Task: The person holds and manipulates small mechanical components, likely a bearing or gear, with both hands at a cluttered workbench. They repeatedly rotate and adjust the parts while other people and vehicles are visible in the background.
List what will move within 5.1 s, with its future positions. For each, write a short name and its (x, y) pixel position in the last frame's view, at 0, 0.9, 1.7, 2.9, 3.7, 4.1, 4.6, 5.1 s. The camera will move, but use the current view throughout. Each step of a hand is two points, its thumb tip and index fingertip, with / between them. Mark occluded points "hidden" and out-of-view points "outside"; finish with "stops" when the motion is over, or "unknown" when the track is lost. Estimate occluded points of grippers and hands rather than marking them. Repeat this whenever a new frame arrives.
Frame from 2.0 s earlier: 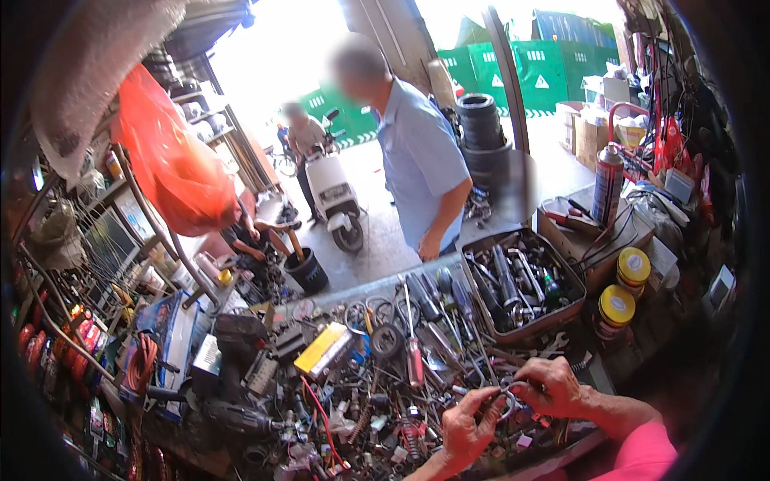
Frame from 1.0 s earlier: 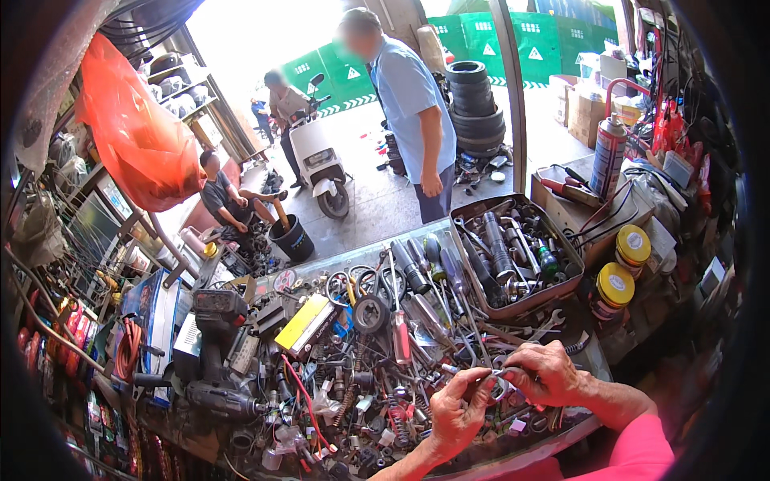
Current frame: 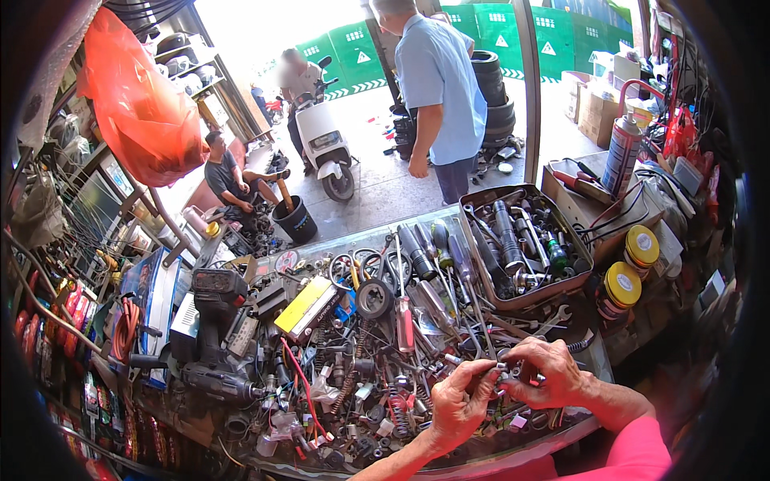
left hand: (495, 375)/(494, 364) (495, 375)/(493, 363) (495, 382)/(495, 368) (486, 371)/(484, 351) (487, 374)/(482, 354) (489, 371)/(483, 349) (494, 377)/(492, 354) (496, 374)/(491, 349)
right hand: (506, 382)/(511, 365) (505, 386)/(509, 367) (510, 383)/(512, 369) (512, 369)/(516, 356) (509, 374)/(513, 361) (511, 371)/(515, 359) stops

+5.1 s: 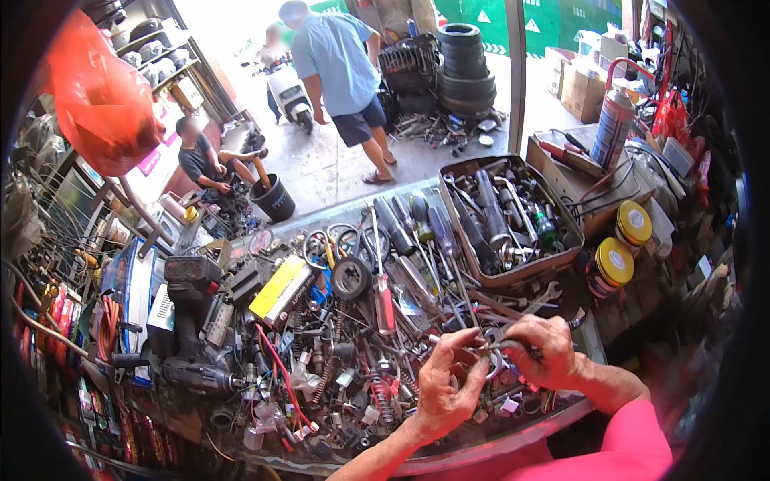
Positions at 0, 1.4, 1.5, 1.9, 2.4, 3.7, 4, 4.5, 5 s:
right hand: (504, 350)/(507, 338) (500, 346)/(498, 322) (500, 344)/(499, 325) (503, 342)/(500, 330) stops

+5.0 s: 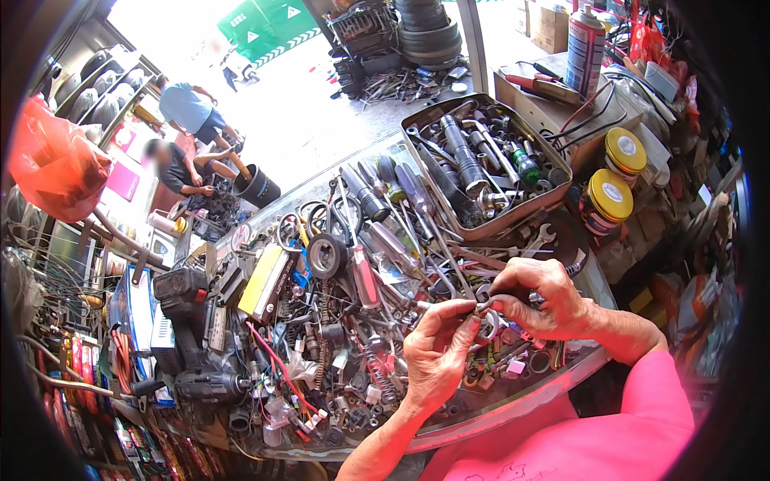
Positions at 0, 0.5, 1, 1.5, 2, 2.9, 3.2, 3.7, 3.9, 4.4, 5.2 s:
left hand: (476, 324)/(472, 303) (481, 323)/(474, 303) (467, 318)/(480, 324) (485, 325)/(478, 313) (474, 320)/(467, 304) (476, 321)/(469, 308) (470, 318)/(465, 305) (467, 315)/(464, 307) (469, 316)/(467, 308) (466, 316)/(463, 309) (465, 318)/(456, 305)
right hand: (496, 305)/(495, 292) (494, 308)/(494, 293) (494, 315)/(495, 299) stops

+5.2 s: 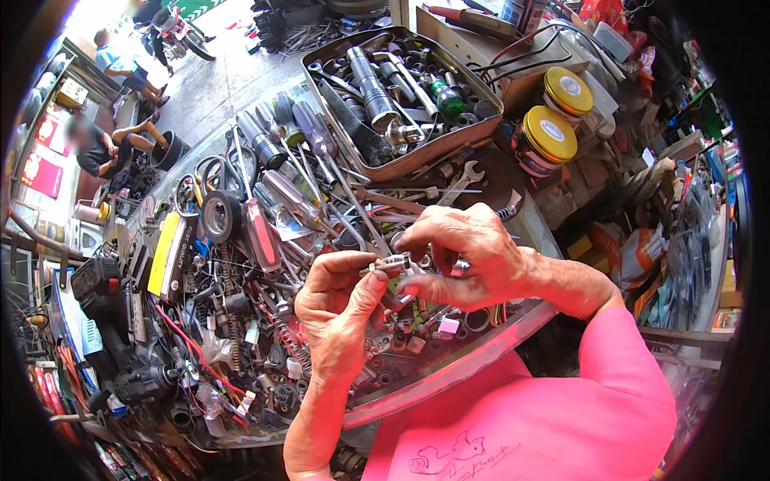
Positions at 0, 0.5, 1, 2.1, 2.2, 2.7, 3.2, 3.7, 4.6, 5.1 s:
left hand: (381, 276)/(369, 260) (382, 279)/(365, 262) (375, 276)/(359, 230) (372, 274)/(381, 245) (356, 269)/(387, 262) (366, 267)/(383, 239) (381, 274)/(372, 228) (388, 274)/(384, 241) (393, 274)/(373, 242) (396, 277)/(373, 247)
right hand: (412, 274)/(410, 253) (415, 285)/(404, 257) (415, 278)/(406, 257) (417, 272)/(411, 249) (417, 276)/(409, 255) (418, 273)/(409, 250) (419, 274)/(412, 251) (423, 276)/(413, 253) (423, 259)/(417, 234) (423, 268)/(413, 241)

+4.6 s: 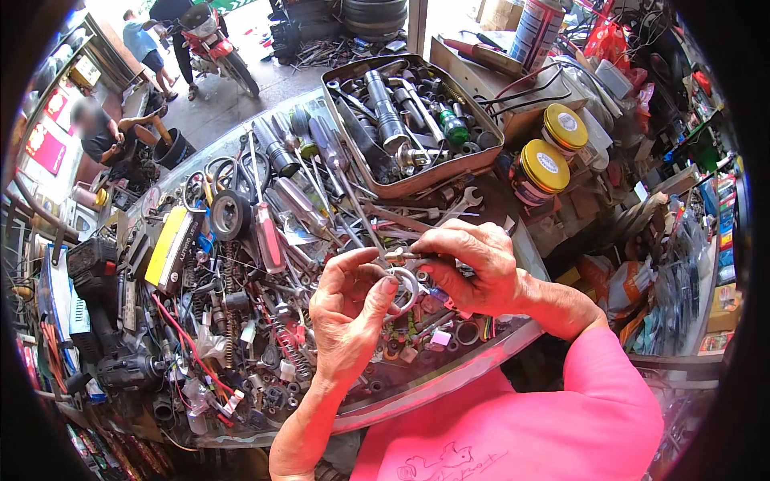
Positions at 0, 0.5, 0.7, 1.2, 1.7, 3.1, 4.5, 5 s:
left hand: (392, 283)/(375, 252) (395, 285)/(376, 257) (393, 292)/(387, 263) (402, 294)/(396, 262) (396, 287)/(395, 265) (373, 277)/(374, 253) (377, 283)/(371, 249) (378, 277)/(373, 248)
right hand: (422, 270)/(419, 246) (421, 278)/(415, 251) (418, 288)/(410, 262) (420, 289)/(414, 265) (424, 288)/(416, 263) (409, 300)/(402, 279) (413, 294)/(404, 271) (410, 294)/(403, 272)

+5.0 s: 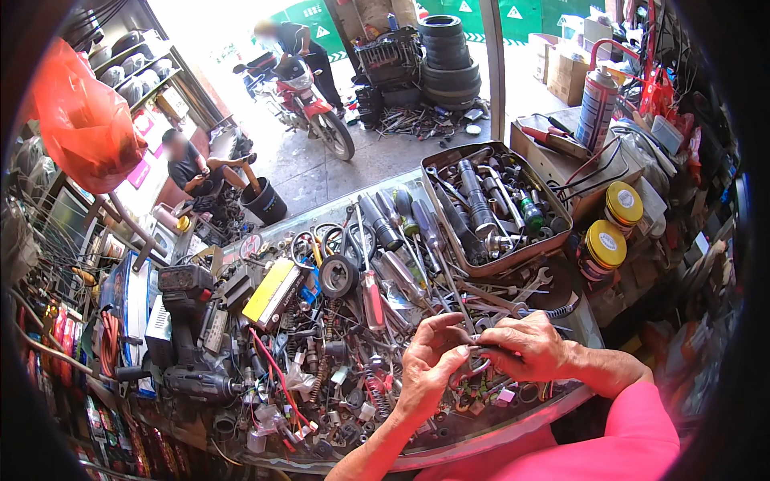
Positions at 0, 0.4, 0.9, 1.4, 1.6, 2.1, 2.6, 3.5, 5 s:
left hand: (461, 341)/(460, 317) (458, 343)/(462, 321) (448, 334)/(448, 318) (470, 344)/(458, 319) (473, 348)/(469, 329) (463, 343)/(465, 330) (457, 337)/(469, 338) (462, 340)/(467, 333) (458, 343)/(466, 332)

